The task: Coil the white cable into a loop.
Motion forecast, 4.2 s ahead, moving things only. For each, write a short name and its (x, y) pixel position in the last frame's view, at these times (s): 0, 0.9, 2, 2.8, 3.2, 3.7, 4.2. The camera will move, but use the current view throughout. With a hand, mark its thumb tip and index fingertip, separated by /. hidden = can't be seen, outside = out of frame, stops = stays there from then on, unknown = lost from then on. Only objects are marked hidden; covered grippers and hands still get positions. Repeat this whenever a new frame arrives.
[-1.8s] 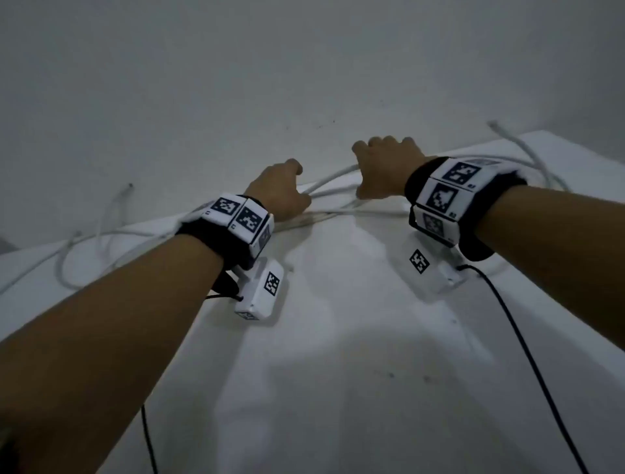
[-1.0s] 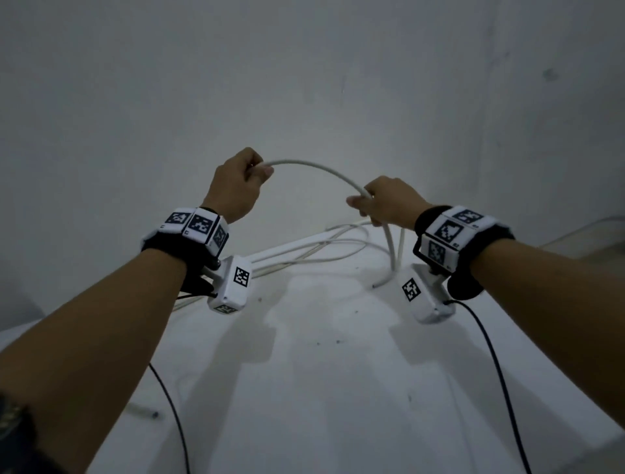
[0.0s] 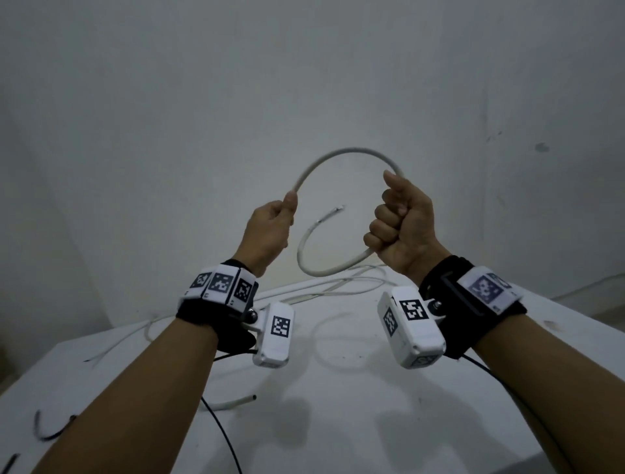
thick white cable: (347, 150) (316, 322) (304, 271) (286, 277) (258, 261) (252, 327) (280, 396)
left hand: (291, 188)/(293, 217) (288, 234)/(292, 243) (282, 200)/(283, 209) (286, 191)/(280, 200) (246, 172)/(237, 183) (181, 249)/(179, 264) (237, 298)/(239, 311)
right hand: (384, 175)/(409, 215) (368, 232)/(358, 252) (287, 283)/(288, 309) (240, 319)/(225, 324) (245, 302)/(236, 309) (362, 295)/(362, 283) (349, 284)/(333, 283)

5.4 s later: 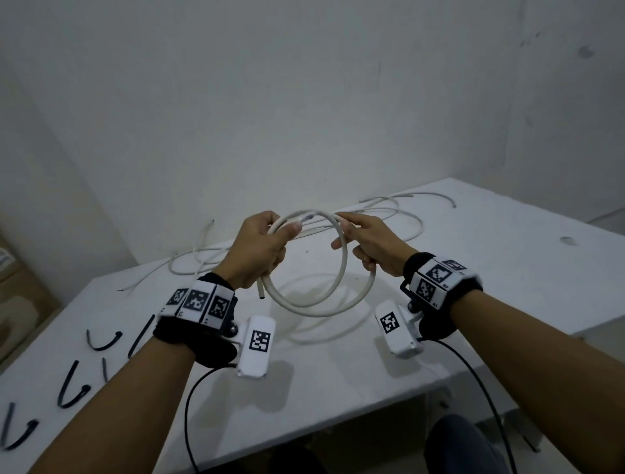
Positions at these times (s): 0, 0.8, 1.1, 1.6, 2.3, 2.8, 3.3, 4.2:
left hand: (297, 222)/(281, 233) (299, 212)/(287, 224) (295, 225)/(282, 226) (302, 222)/(289, 227) (322, 226)/(309, 228) (315, 218)/(305, 213) (312, 218)/(305, 218) (310, 226)/(306, 217)
right hand: (342, 217)/(330, 216) (323, 212)/(312, 217) (322, 214)/(312, 222) (317, 203)/(306, 215) (307, 196)/(307, 227) (301, 199)/(326, 231) (322, 170)/(325, 227) (348, 177)/(337, 226)

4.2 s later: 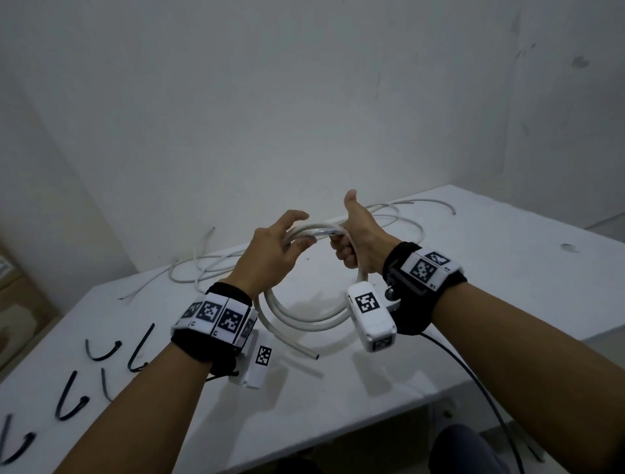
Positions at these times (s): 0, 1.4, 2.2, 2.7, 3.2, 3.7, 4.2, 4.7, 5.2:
thick white cable: (312, 324) (305, 288) (300, 303) (301, 322) (303, 335) (306, 340) (306, 340) (308, 332) (292, 305)
left hand: (312, 234)/(308, 226) (271, 211)/(271, 226) (267, 228)/(267, 238) (288, 235)/(287, 241) (300, 249)/(294, 259) (299, 251)/(303, 238) (299, 248)/(306, 251) (291, 243)/(295, 239) (265, 233)/(267, 228)
right hand: (349, 185)/(339, 234) (323, 257)/(313, 259) (318, 255)/(315, 272) (326, 284)/(332, 275) (338, 267)/(331, 277) (332, 250)/(330, 261) (333, 241)/(329, 253) (333, 248)/(322, 238) (318, 274)/(313, 287)

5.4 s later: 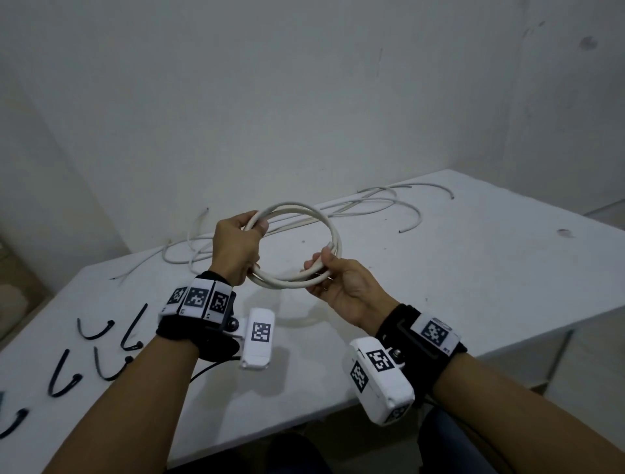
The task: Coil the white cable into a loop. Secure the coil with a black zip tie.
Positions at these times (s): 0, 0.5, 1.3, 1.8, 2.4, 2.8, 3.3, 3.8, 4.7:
thick white cable: (291, 281) (297, 314) (312, 331) (273, 331) (167, 327) (75, 373) (43, 388) (155, 327) (310, 291)
black zip tie: (107, 378) (107, 378) (107, 378) (107, 378) (107, 378) (107, 378) outside (124, 295) (331, 183)
left hand: (264, 217)/(265, 212) (289, 218)/(282, 227) (301, 239)/(298, 249) (275, 234)/(267, 238) (155, 231)/(145, 234) (57, 270)/(50, 273) (26, 282)/(28, 283) (146, 234)/(126, 235) (307, 199)/(310, 214)
right hand: (320, 248)/(315, 259) (329, 227)/(343, 213) (314, 232)/(331, 240) (280, 250)/(289, 245) (247, 279)/(238, 267) (161, 327)/(153, 330) (137, 371)/(134, 372) (227, 286)/(232, 290) (331, 220)/(342, 211)

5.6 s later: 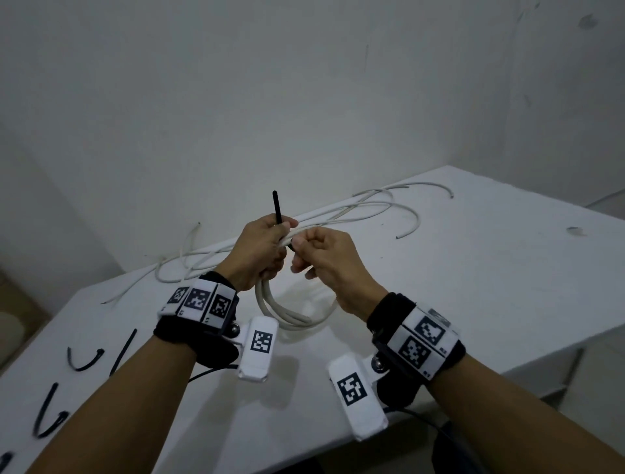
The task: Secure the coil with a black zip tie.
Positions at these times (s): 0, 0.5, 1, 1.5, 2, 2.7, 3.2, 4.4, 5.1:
thick white cable: (296, 322) (289, 315) (291, 315) (302, 326) (306, 326) (320, 358) (320, 348) (324, 327) (330, 321)
black zip tie: (278, 212) (302, 223) (309, 226) (313, 235) (318, 240) (328, 236) (327, 238) (299, 229) (311, 257)
left hand: (284, 223)/(295, 228) (296, 227)/(311, 234) (305, 224)/(322, 238) (311, 225)/(317, 238) (323, 226)/(322, 234) (336, 245)/(327, 267) (332, 232)/(322, 258) (293, 266)/(286, 262) (290, 281)/(287, 267)
right hand: (295, 237)/(294, 245) (308, 215)/(304, 221) (312, 215)/(309, 224) (308, 211)/(313, 217) (320, 208)/(324, 222) (315, 189)/(323, 196) (317, 182)/(323, 185) (331, 241)/(332, 253) (352, 259)/(351, 262)

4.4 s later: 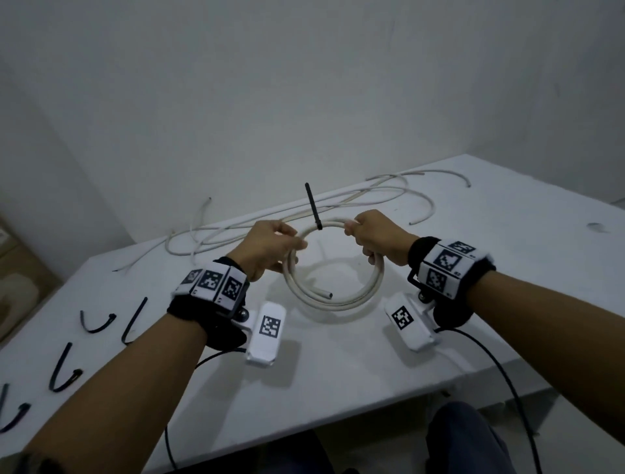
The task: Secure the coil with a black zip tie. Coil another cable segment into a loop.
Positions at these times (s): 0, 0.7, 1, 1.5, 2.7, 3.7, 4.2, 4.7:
black zip tie: (313, 208) (322, 237) stops
thin white cable: hidden hidden hidden (335, 200) (296, 89) (317, 82) (296, 81) (301, 110)
left hand: (306, 244)/(299, 240) (301, 260)/(298, 246) (309, 239)/(303, 232) (309, 208)/(307, 207) (286, 115)/(283, 113) (259, 131)/(256, 158) (241, 115)/(243, 117) (268, 117)/(269, 125)
right hand: (345, 221)/(345, 234) (364, 242)/(363, 244) (369, 231)/(368, 238) (363, 201)/(365, 199) (314, 72)/(316, 71) (372, 83)/(381, 110) (336, 130)/(330, 158) (326, 108)/(330, 80)

